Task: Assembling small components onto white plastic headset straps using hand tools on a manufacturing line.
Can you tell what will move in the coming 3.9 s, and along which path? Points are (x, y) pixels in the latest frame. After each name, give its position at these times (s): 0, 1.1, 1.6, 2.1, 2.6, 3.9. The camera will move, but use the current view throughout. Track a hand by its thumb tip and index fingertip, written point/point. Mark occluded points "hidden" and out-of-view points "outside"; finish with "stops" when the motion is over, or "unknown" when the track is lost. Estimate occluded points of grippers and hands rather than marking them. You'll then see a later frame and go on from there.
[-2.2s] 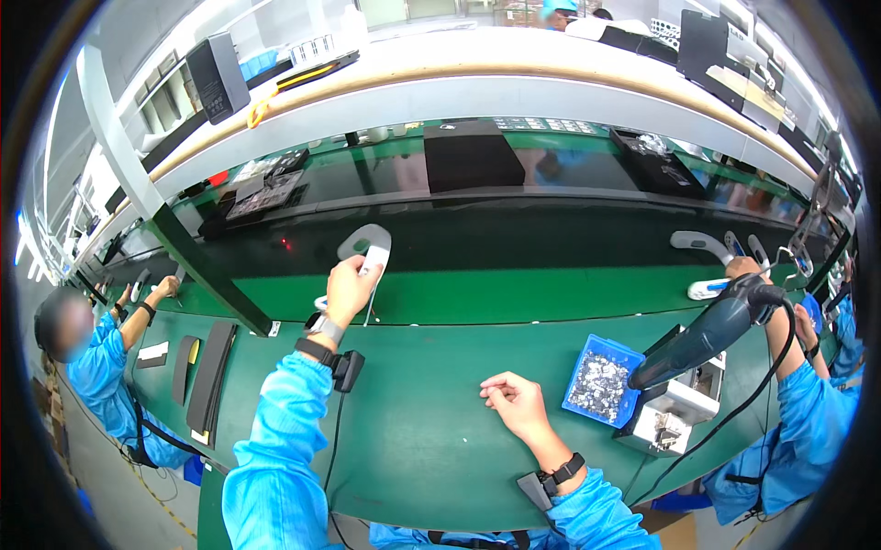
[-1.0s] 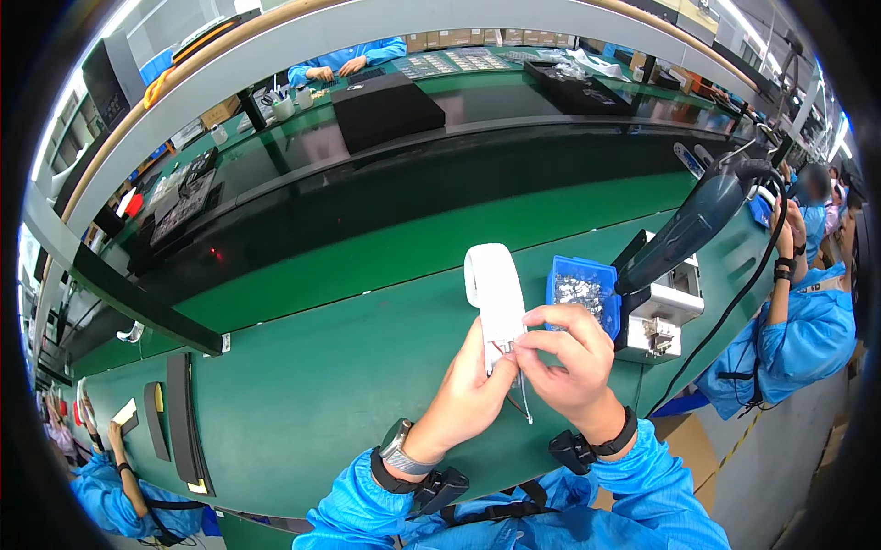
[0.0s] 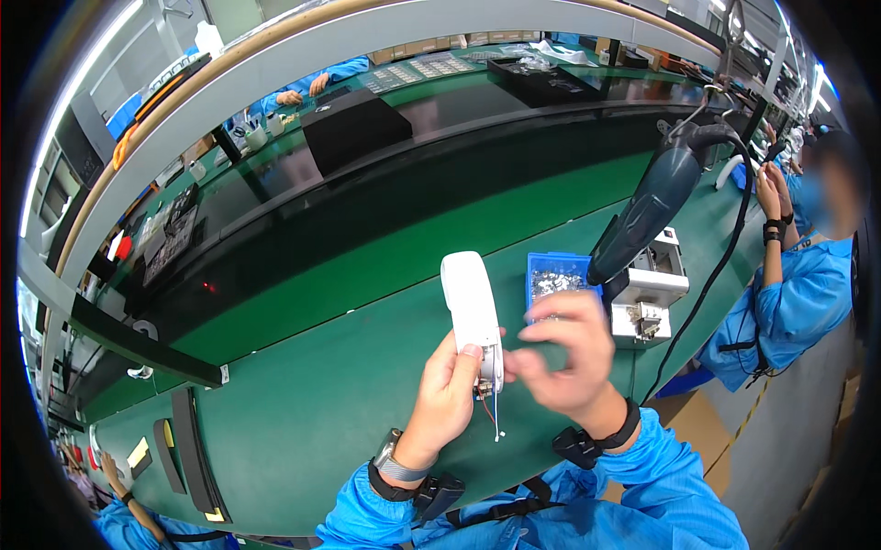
white curved headset strap: (471, 305) (480, 296) (489, 304) (495, 302) (519, 303) (529, 303)
dark electric screwdriver: (647, 210) (715, 309) (710, 318) (712, 313) (714, 301) (716, 307)
left hand: (475, 345)/(496, 329) (475, 322)/(501, 322) (483, 329)/(509, 329) (491, 325)/(517, 326) (560, 380)/(552, 324) (540, 365)/(542, 355)
right hand: (519, 346)/(532, 328) (698, 291)/(708, 276) (692, 300)/(702, 286) (708, 298)/(707, 274) (751, 281)/(708, 232) (723, 319)/(680, 248)

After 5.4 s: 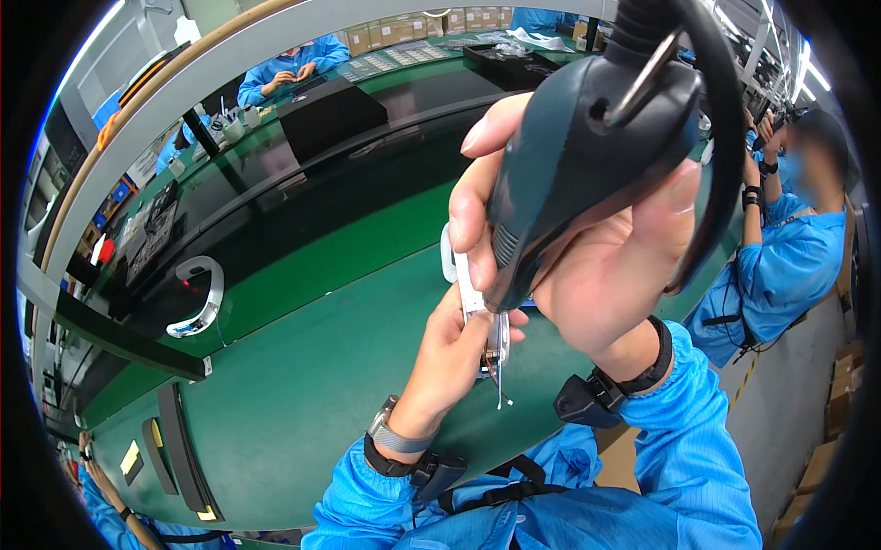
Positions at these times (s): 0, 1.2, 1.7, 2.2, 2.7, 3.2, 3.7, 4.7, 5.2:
white curved headset strap: (468, 286) (466, 303) (497, 339) (486, 276) (487, 273) (486, 272) (488, 271) (492, 276) (494, 274)
dark electric screwdriver: (564, 172) (544, 204) (555, 193) (700, 233) (691, 269) (688, 260) (687, 262) (692, 256) (683, 254)
left hand: (487, 309)/(497, 283) (480, 307)/(491, 285) (492, 306)/(503, 293) (494, 315)/(506, 282) (501, 310)/(507, 285) (510, 324)/(510, 284) (520, 326)/(512, 283) (530, 329)/(516, 285) (530, 328)/(519, 284)
right hand: (726, 137)/(456, 146) (668, 239)/(456, 194) (684, 185)/(454, 195) (771, 235)/(689, 190) (737, 293)/(674, 240) (736, 277)/(670, 232) (734, 271)/(669, 231) (741, 271)/(677, 227) (730, 265)/(668, 225)

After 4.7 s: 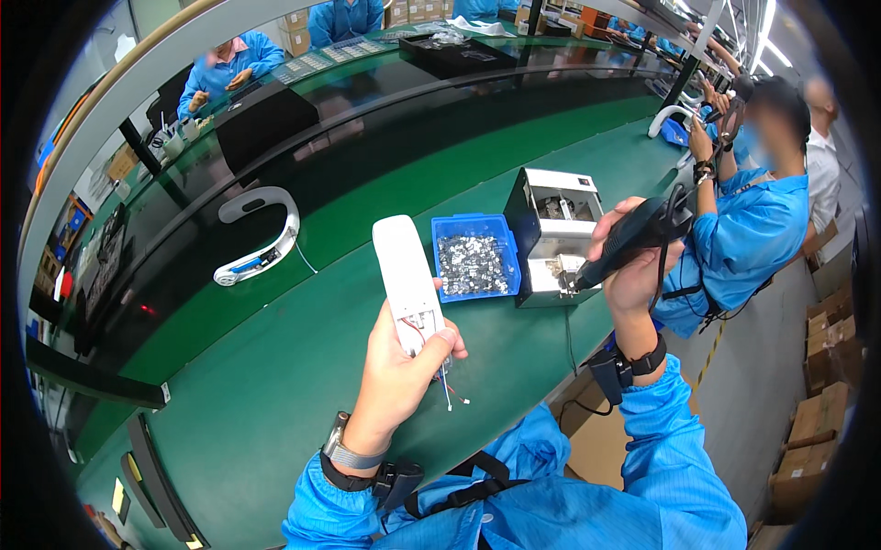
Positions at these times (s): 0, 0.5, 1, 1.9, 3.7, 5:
white curved headset strap: (407, 278) (413, 274) (404, 280) (380, 287) (301, 315) (200, 336)
dark electric screwdriver: (633, 236) (623, 235) (634, 235) (486, 256) (550, 292) (429, 264)
left hand: (452, 331)/(436, 284) (453, 329)/(439, 283) (456, 327)/(442, 281) (454, 336)/(449, 306) (321, 333)/(328, 318) (306, 333)/(309, 320)
right hand: (691, 250)/(615, 206) (678, 243)/(605, 205) (702, 228)/(620, 201) (751, 223)/(516, 125) (565, 335)/(517, 226) (421, 317)/(420, 298)

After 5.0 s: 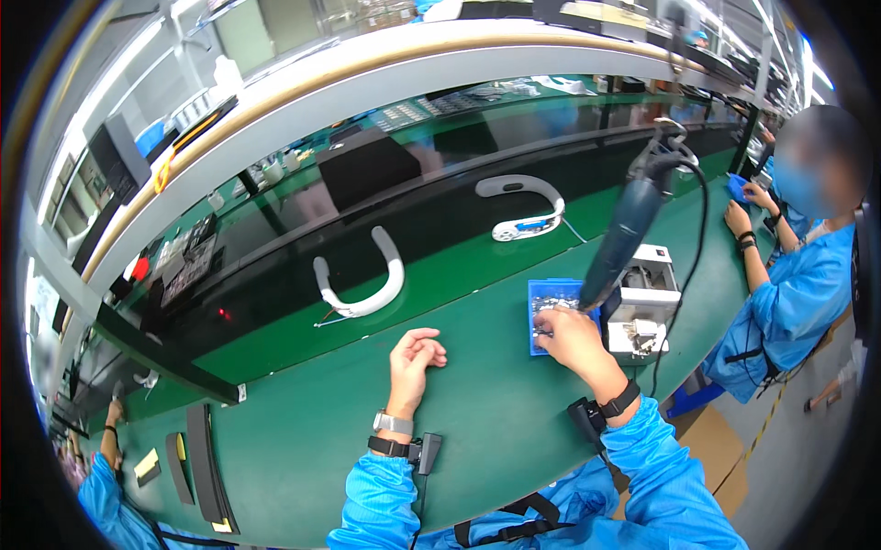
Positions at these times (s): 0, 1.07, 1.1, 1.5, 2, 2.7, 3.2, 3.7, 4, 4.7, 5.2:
left hand: (433, 345)/(436, 334) (445, 352)/(451, 340) (445, 351)/(451, 339) (451, 350)/(449, 338) (447, 349)/(437, 335) (452, 355)/(447, 343) (450, 356)/(450, 348) stops
right hand: (543, 341)/(543, 324) (487, 365)/(484, 358) (476, 360)/(473, 352) (455, 350)/(453, 347) (458, 353)/(453, 343) stops

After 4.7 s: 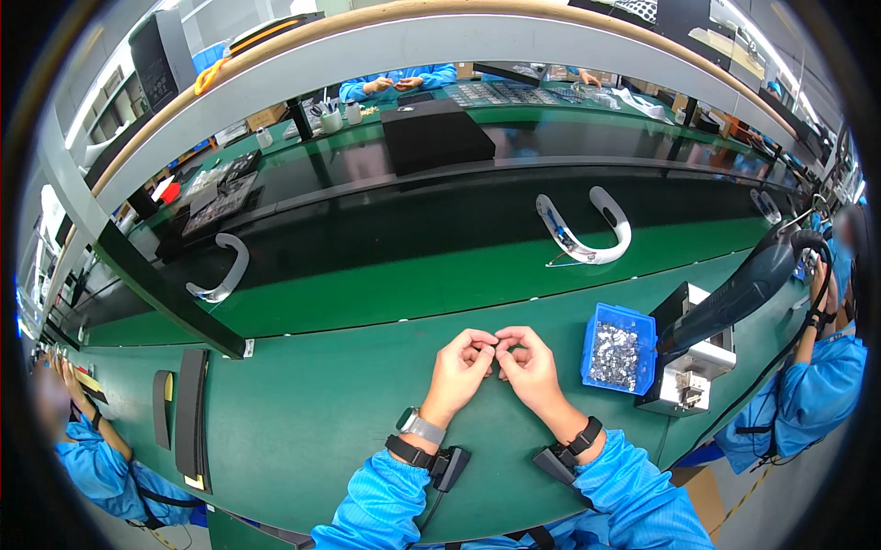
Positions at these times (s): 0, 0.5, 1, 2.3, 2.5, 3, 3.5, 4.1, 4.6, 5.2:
white curved headset strap: (235, 272) (235, 272) (235, 272) (235, 272) (235, 272) (235, 272) (235, 272) (334, 258) (417, 391) (550, 358)
small metal clip: (496, 345) (495, 345) hidden hidden hidden hidden hidden hidden hidden (547, 386)
left hand: (492, 349)/(493, 342) (493, 352)/(492, 342) (492, 354)/(491, 343) (492, 350)/(495, 344) (490, 347)/(492, 341) (485, 342)/(482, 332) (336, 273)/(312, 251) (384, 267)/(371, 265) (439, 292)/(459, 295) (525, 367)/(552, 367)
right hand: (499, 354)/(500, 336) (500, 353)/(499, 337) (499, 354)/(498, 337) (500, 349)/(501, 338) (500, 350)/(501, 347) (498, 345)/(502, 348) (497, 344)/(500, 347) (493, 344)/(497, 349) (509, 345)/(512, 348) (553, 384)/(565, 380)

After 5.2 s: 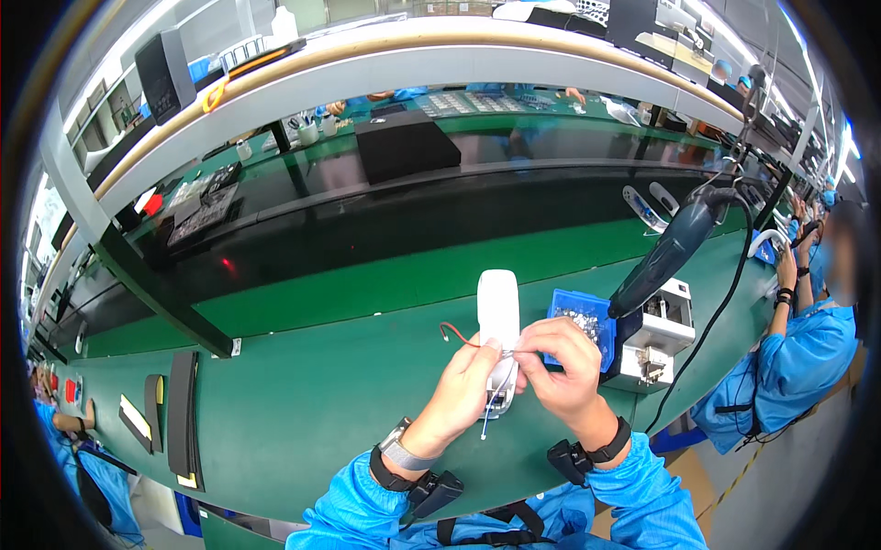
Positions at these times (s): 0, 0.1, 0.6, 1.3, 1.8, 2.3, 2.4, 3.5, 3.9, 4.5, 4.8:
dark electric screwdriver: (669, 253) (669, 253) (669, 253) (669, 253) (667, 258) (731, 305) (731, 323) (700, 337) (686, 265) (605, 258) (583, 262)
white curved headset strap: (498, 311) (493, 311) (490, 310) (500, 315) (526, 320) (575, 326) (578, 323) (526, 321) (522, 327) (502, 328) (500, 341)
left hand: (491, 339)/(517, 340) (490, 340)/(515, 337) (482, 336)/(512, 331) (490, 339)/(515, 337) (485, 341)/(510, 346) (494, 351)/(514, 356) (488, 350)/(508, 354) (487, 350)/(514, 354) (503, 350)/(524, 357) stops
right hand: (517, 352)/(526, 346) (514, 351)/(522, 346) (511, 355)/(513, 344) (516, 363)/(513, 347) (688, 280)/(698, 233) (711, 289)/(718, 271) (708, 309)/(721, 291) (682, 322)/(692, 300) (797, 275)/(619, 208) (716, 257)/(526, 219) (683, 254)/(531, 292)

